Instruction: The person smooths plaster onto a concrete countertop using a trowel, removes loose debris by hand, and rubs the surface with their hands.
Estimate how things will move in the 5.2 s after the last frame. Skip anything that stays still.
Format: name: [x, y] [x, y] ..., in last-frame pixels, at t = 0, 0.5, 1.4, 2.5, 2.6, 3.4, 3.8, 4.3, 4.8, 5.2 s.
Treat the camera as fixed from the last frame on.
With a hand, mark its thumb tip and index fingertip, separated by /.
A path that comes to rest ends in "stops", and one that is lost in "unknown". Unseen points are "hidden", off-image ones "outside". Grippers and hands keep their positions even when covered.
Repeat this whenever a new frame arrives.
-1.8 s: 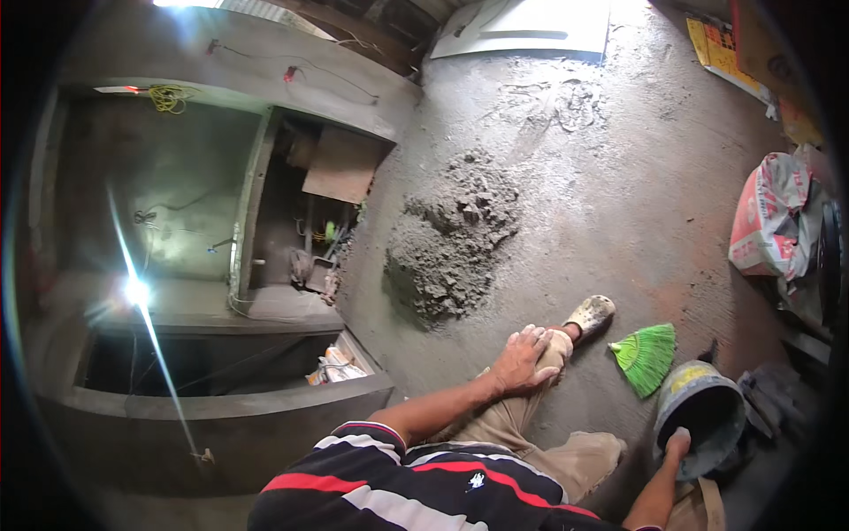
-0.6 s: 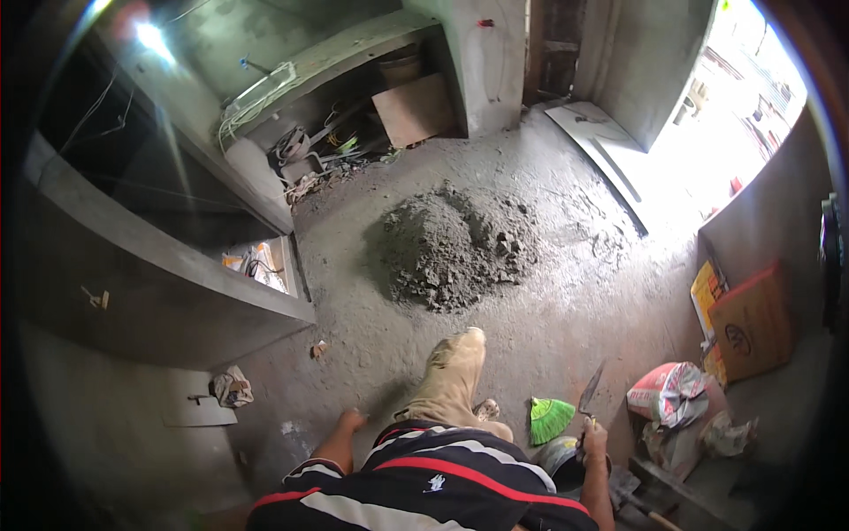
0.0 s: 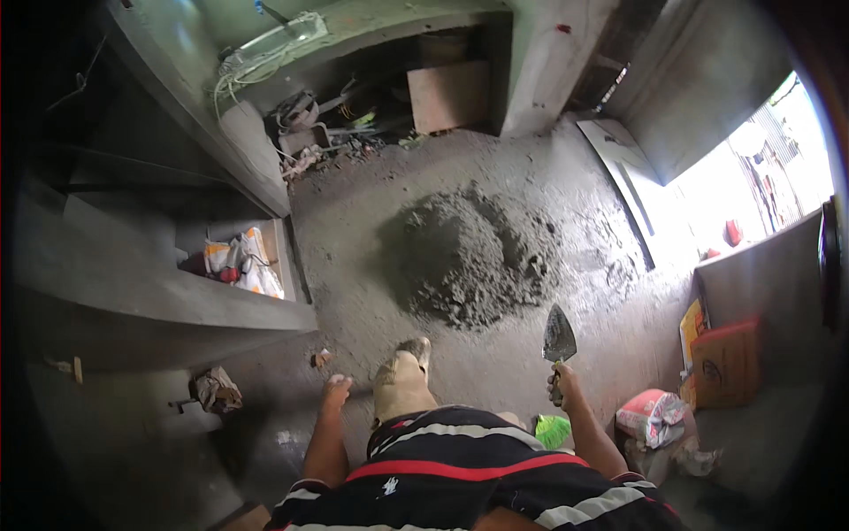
pointed steel trowel with yellow and black handle: [558, 345] [482, 242] [474, 76] [491, 1] [486, 0] [444, 0] outside outside outside outside
left hand: [351, 381]/[347, 380] [285, 314]/[287, 313] [291, 136]/[290, 140] [356, 28]/[345, 23] stops
right hand: [557, 365]/[553, 371] [483, 270]/[487, 276] [465, 98]/[478, 90] [483, 15]/[490, 10] [477, 14]/[484, 10] [438, 14]/[444, 7] [482, 4]/[490, 0] outside outside outside

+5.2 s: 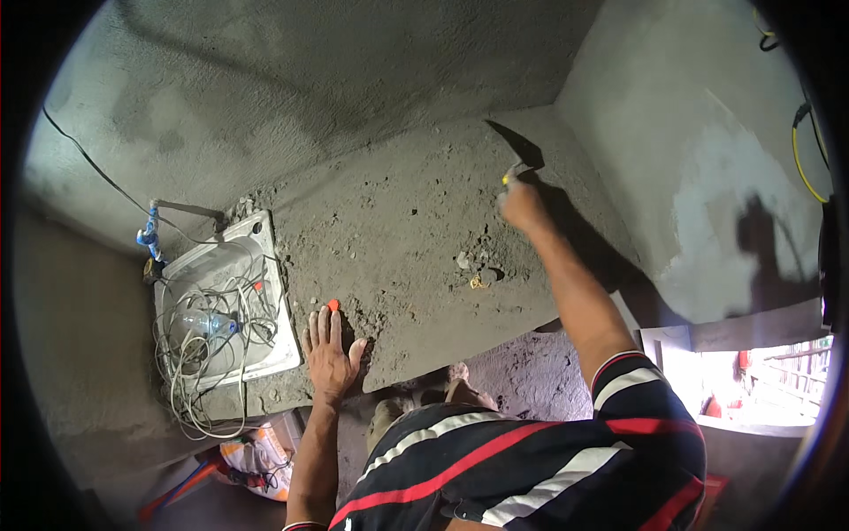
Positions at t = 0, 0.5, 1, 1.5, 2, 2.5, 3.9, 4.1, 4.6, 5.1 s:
pointed steel trowel with yellow and black handle: [520, 151] [564, 226] [554, 275] [551, 258] [510, 278] [567, 162] [384, 317] [493, 206] [436, 302] [331, 448]
clump of mortar crumbs and yellow string: [476, 276] [476, 276] [476, 276] [476, 276] [476, 276] [457, 268] [373, 410] [385, 402] [389, 401] [343, 461]
left hand: [363, 341]/[335, 312] [354, 344]/[327, 316] [347, 350]/[321, 322] [354, 434]/[344, 420] [450, 320]/[447, 292] [464, 291]/[468, 273] [344, 404]/[364, 395] [350, 399]/[373, 387] [355, 395]/[380, 383] [320, 449]/[329, 435]
right hand: [510, 196]/[515, 180] [554, 286]/[564, 256] [537, 329]/[558, 299] [549, 309]/[562, 281] [540, 327]/[542, 291] [564, 201]/[568, 179] [448, 339]/[425, 310] [529, 250]/[520, 225] [490, 328]/[480, 303] [389, 440]/[366, 419]

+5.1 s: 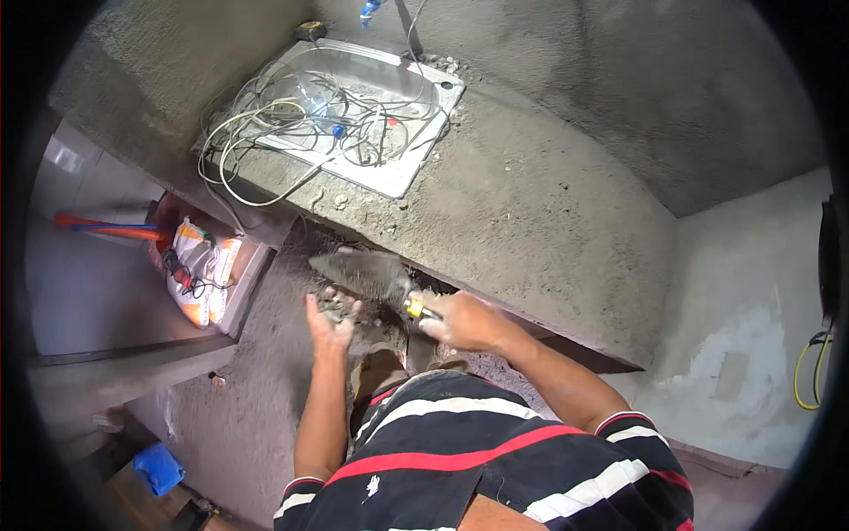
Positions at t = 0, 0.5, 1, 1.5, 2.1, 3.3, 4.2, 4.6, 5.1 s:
pointed steel trowel with yellow and black handle: [374, 280] [497, 211] [486, 231] [612, 241] [489, 243] [648, 300] [662, 319] [625, 272] [632, 267]
clump of mortar crumbs and yellow string: [334, 308] [351, 284] [377, 271] [382, 272] [380, 282] [408, 288] [420, 297] [398, 303] [384, 313]
left hand: [323, 281]/[346, 276] [333, 265]/[353, 265] [355, 249]/[380, 248] [361, 248]/[382, 251] [361, 259]/[383, 258] [400, 265]/[411, 270] [417, 274]/[426, 281] [395, 279]/[405, 284] [377, 288]/[389, 290]
right hand: [440, 318]/[432, 284] [524, 257]/[520, 235] [511, 279]/[510, 257] [609, 281]/[612, 267] [526, 300]/[522, 272] [636, 338]/[639, 327] [650, 350]/[647, 346] [618, 309]/[620, 299] [626, 302]/[629, 293]

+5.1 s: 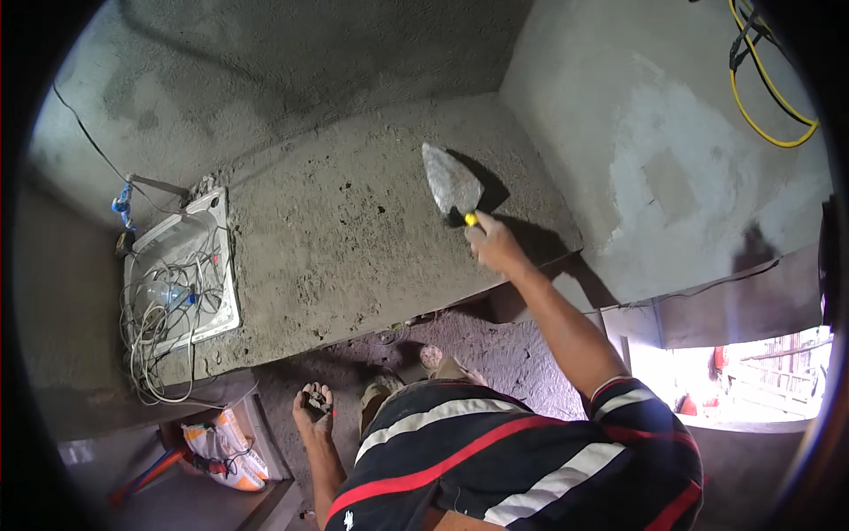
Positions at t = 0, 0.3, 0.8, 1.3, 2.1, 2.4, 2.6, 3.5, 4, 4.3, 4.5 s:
pointed steel trowel with yellow and black handle: [455, 187] [504, 161] [495, 195] [307, 321] [301, 304] [504, 183] [571, 214] [308, 192] [294, 166] [269, 231] [271, 161]
clump of mortar crumbs and yellow string: [316, 404] [313, 399] [330, 384] [307, 376] [290, 382] [298, 381] [310, 380] [316, 383] [308, 391] [303, 411] [299, 412]
left hand: [298, 390]/[306, 384] [296, 388]/[304, 383] [313, 372]/[322, 367] [284, 369]/[295, 358] [271, 373]/[279, 362] [276, 373]/[286, 362] [289, 371]/[298, 364] [293, 375]/[303, 365] [285, 384]/[294, 373] [282, 405]/[288, 395] [279, 408]/[285, 398]
right hand: [477, 223]/[479, 208] [494, 207]/[494, 198] [514, 228]/[509, 214] [362, 342]/[344, 317] [355, 328]/[341, 304] [519, 229]/[521, 211] [576, 247]/[575, 237] [334, 212]/[332, 197] [324, 186]/[321, 172] [300, 215]/[292, 205] [296, 181]/[292, 165]

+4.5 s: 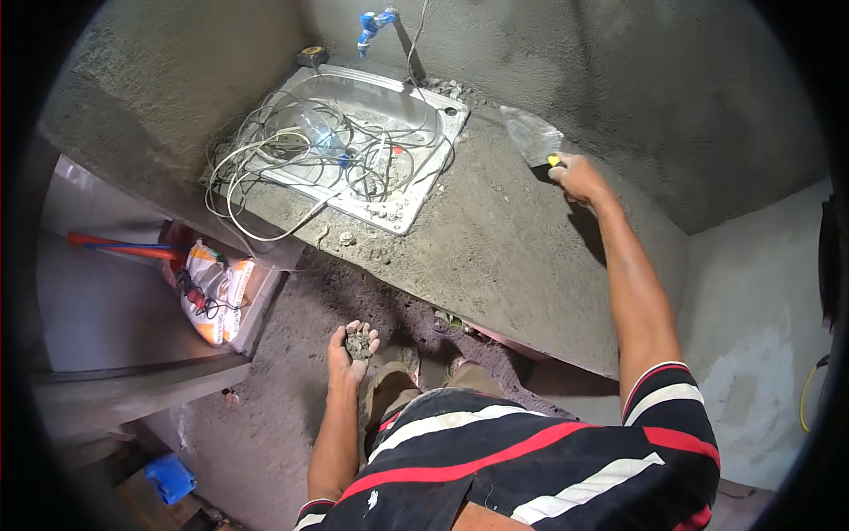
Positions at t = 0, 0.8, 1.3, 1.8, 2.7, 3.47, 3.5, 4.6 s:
pointed steel trowel with yellow and black handle: [535, 138] [493, 203] [442, 287] [425, 277] [521, 272] [524, 234] stops
clump of mortar crumbs and yellow string: [357, 345] [386, 341] [392, 333] [366, 327] [360, 348] [305, 365] [297, 367] hidden
left hand: [340, 327]/[355, 323] [366, 323]/[382, 318] [368, 319]/[387, 310] [344, 314]/[361, 306] [341, 333]/[354, 327] [293, 343]/[300, 343] [285, 346]/[291, 346] [275, 288]/[285, 291]
right hand: [551, 177]/[549, 158] [543, 232]/[527, 207] [504, 316]/[487, 286] [482, 315]/[471, 283] [553, 313]/[546, 288] [564, 265]/[564, 247] [566, 259]/[567, 240] [457, 245]/[480, 226]

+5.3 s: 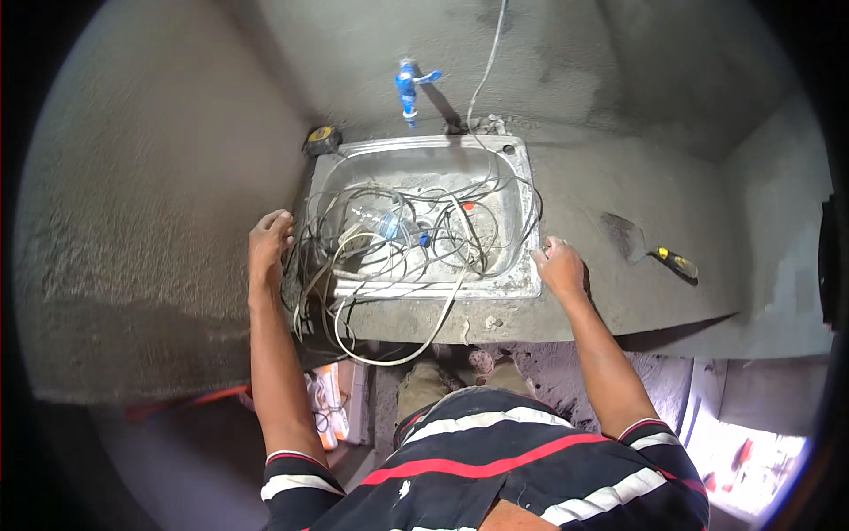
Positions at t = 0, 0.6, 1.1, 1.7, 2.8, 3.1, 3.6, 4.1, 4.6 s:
left hand: [283, 215]/[285, 214] [322, 204]/[312, 202] [329, 206]/[317, 200] [326, 206]/[312, 198] [319, 207]/[303, 200] [331, 201]/[312, 193] [446, 325]/[438, 280] [312, 294]/[286, 283] [334, 317]/[297, 302]
right hand: [535, 252]/[548, 242] [523, 257]/[548, 243] [533, 248]/[551, 238] [518, 180]/[541, 177] [615, 222]/[632, 207] [655, 256]/[674, 245] [599, 236]/[608, 222] [617, 270]/[631, 251] [603, 276]/[617, 257]

